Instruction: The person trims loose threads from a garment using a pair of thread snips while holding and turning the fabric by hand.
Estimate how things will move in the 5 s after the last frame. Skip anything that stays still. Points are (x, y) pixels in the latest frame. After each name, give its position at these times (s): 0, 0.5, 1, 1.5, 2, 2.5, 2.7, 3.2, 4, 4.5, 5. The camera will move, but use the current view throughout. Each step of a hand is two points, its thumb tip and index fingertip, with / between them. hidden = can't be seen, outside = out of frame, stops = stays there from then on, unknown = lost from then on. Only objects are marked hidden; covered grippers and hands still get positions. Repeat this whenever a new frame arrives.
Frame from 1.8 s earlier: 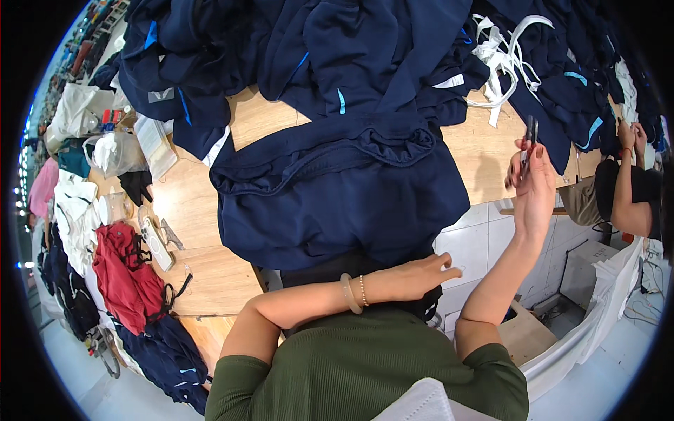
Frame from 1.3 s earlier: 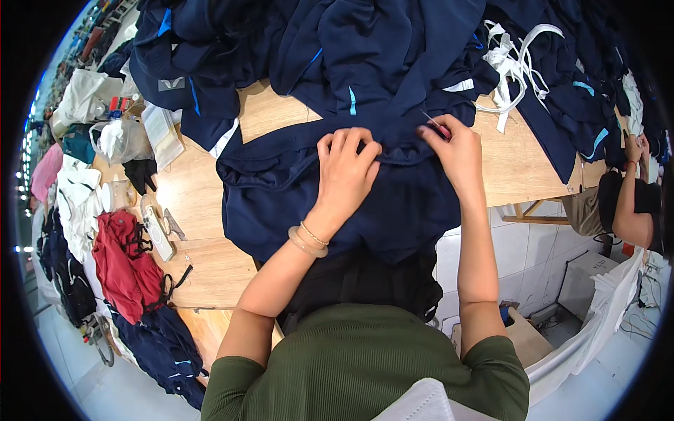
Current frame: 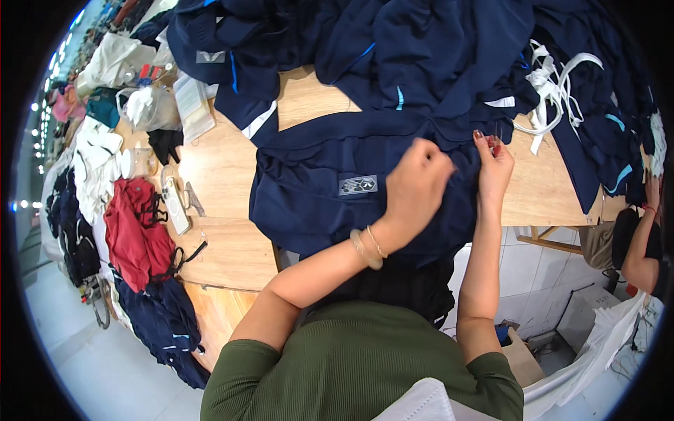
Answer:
navy track pants with white stripes: (363, 189) (364, 189) (371, 193) (368, 194) (368, 195) (368, 190) (361, 185) (373, 194) (347, 143) (378, 169) (310, 192)
red-handled thread snips: (495, 144) (495, 140) (421, 132) (448, 117) (498, 138) (515, 136) (539, 150) (508, 167) (599, 64) (515, 146) (468, 187)
left hand: (448, 173)/(445, 172) (426, 256)/(434, 248) (353, 133)/(358, 116) (331, 131)/(329, 113) (264, 149)/(278, 147) (258, 158)/(250, 154) (214, 165)/(206, 167) (248, 179)/(242, 183) (137, 114)/(128, 117) (314, 188)/(301, 183) (138, 412)/outside
right hand: (475, 132)/(474, 138) (477, 133)/(475, 137) (418, 127)/(415, 114) (435, 113)/(429, 104) (482, 137)/(480, 141) (493, 138)/(502, 135) (524, 141)/(532, 152) (508, 160)/(512, 165) (594, 71)/(597, 69) (503, 148)/(515, 147) (445, 181)/(440, 192)

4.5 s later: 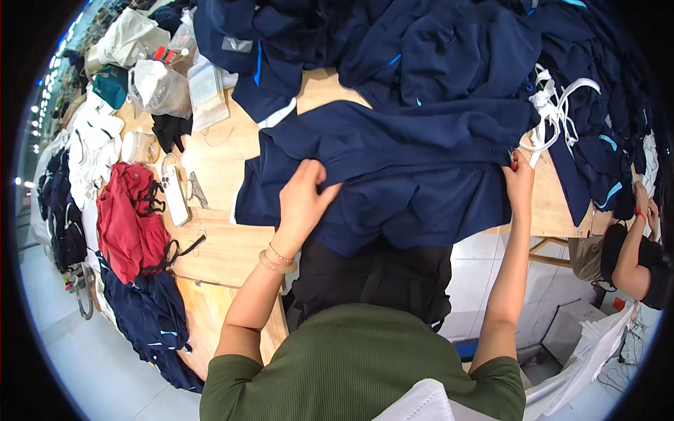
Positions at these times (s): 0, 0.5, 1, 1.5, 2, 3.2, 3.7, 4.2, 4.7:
navy track pants with white stripes: (388, 174) (350, 179) (350, 179) (353, 173) (404, 159) (437, 177) (439, 182) (437, 181) (419, 170)
red-handled thread snips: (514, 161) (474, 194) (385, 197) (418, 117) (525, 117) (509, 158) (476, 162) (473, 160) (485, 151)
left hand: (326, 187)/(315, 181) (156, 416)/outside outside (245, 207)/(238, 203) (196, 162)/(194, 157) (448, 147)/(453, 145) (445, 144)/(448, 142) (445, 142)/(448, 140) (378, 150)/(382, 145)
right hand: (503, 162)/(514, 162) (454, 187)/(447, 198) (363, 202)/(345, 197) (380, 105)/(365, 89) (494, 121)/(507, 86) (496, 160)/(504, 162) (469, 168)/(485, 163) (465, 165)/(481, 161) (483, 157)/(485, 153)

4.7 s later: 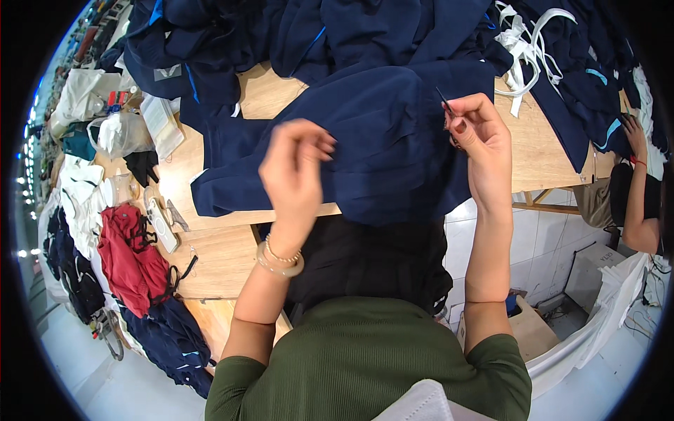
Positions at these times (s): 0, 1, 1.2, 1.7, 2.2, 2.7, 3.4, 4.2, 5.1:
navy track pants with white stripes: (374, 147) (350, 148) (349, 152) (350, 158) (351, 163) (337, 151) (362, 145) (374, 153) (368, 152)
red-handled thread snips: (449, 108) (391, 110) (395, 110) (392, 144) (387, 145) (435, 99) (487, 117) (422, 96) (416, 121)
left hand: (322, 136)/(325, 130) (308, 133)/(310, 133) (301, 138)/(309, 137) (298, 125)/(310, 118) (314, 129)/(323, 120) (169, 201)/(146, 190) (244, 174)/(240, 173) (372, 136)/(369, 130) (364, 143)/(362, 137)
right hand: (446, 117)/(450, 110) (366, 118)/(369, 122) (366, 120)/(374, 128) (384, 152)/(406, 143) (383, 152)/(405, 146) (403, 98)/(416, 103) (475, 118)/(477, 121) (406, 99)/(395, 100) (417, 129)/(425, 115)

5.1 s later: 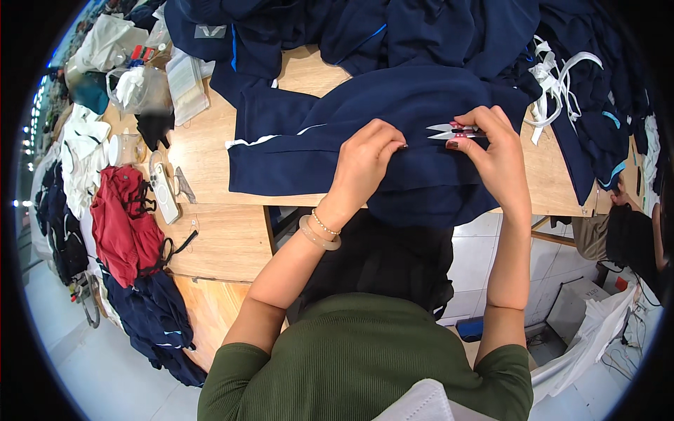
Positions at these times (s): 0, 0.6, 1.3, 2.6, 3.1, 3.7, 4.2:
navy track pants with white stripes: (405, 153) (401, 158) (390, 141) (396, 138) (410, 143) (409, 144) (382, 139)
red-handled thread snips: (456, 132) (422, 136) (534, 114) (538, 144) (514, 117) (442, 119) (454, 115)
left hand: (399, 143)/(399, 137) (390, 135)/(391, 136) (217, 133)/(223, 137) (249, 154)/(247, 138) (416, 124)/(416, 118) (406, 111)/(407, 112) (330, 95)/(342, 99)
right hand: (455, 139)/(465, 128) (425, 139)/(433, 133) (510, 111)/(518, 120) (530, 140)/(530, 143) (509, 126)/(510, 119) (441, 125)/(459, 118) (457, 122)/(471, 114)

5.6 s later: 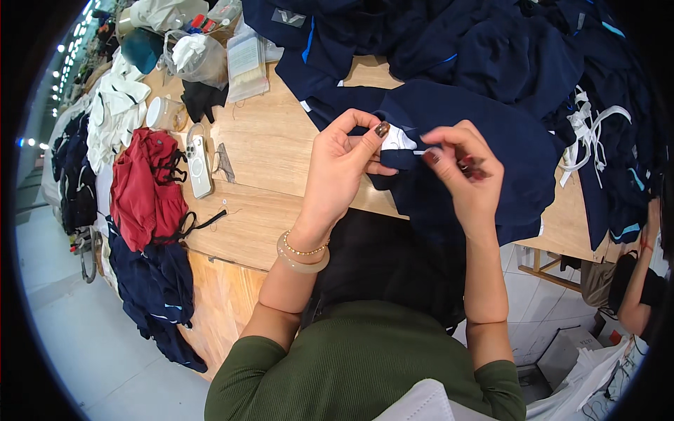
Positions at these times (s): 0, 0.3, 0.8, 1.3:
red-handled thread snips: (469, 165) (473, 166) (457, 165) (445, 162)
left hand: (382, 125)/(386, 127) (392, 122)/(395, 127) (400, 119)/(400, 127) (399, 120)/(401, 126)
right hand: (418, 161)/(422, 140) (432, 157)/(438, 146) (442, 177)/(466, 161) (435, 172)/(459, 159)

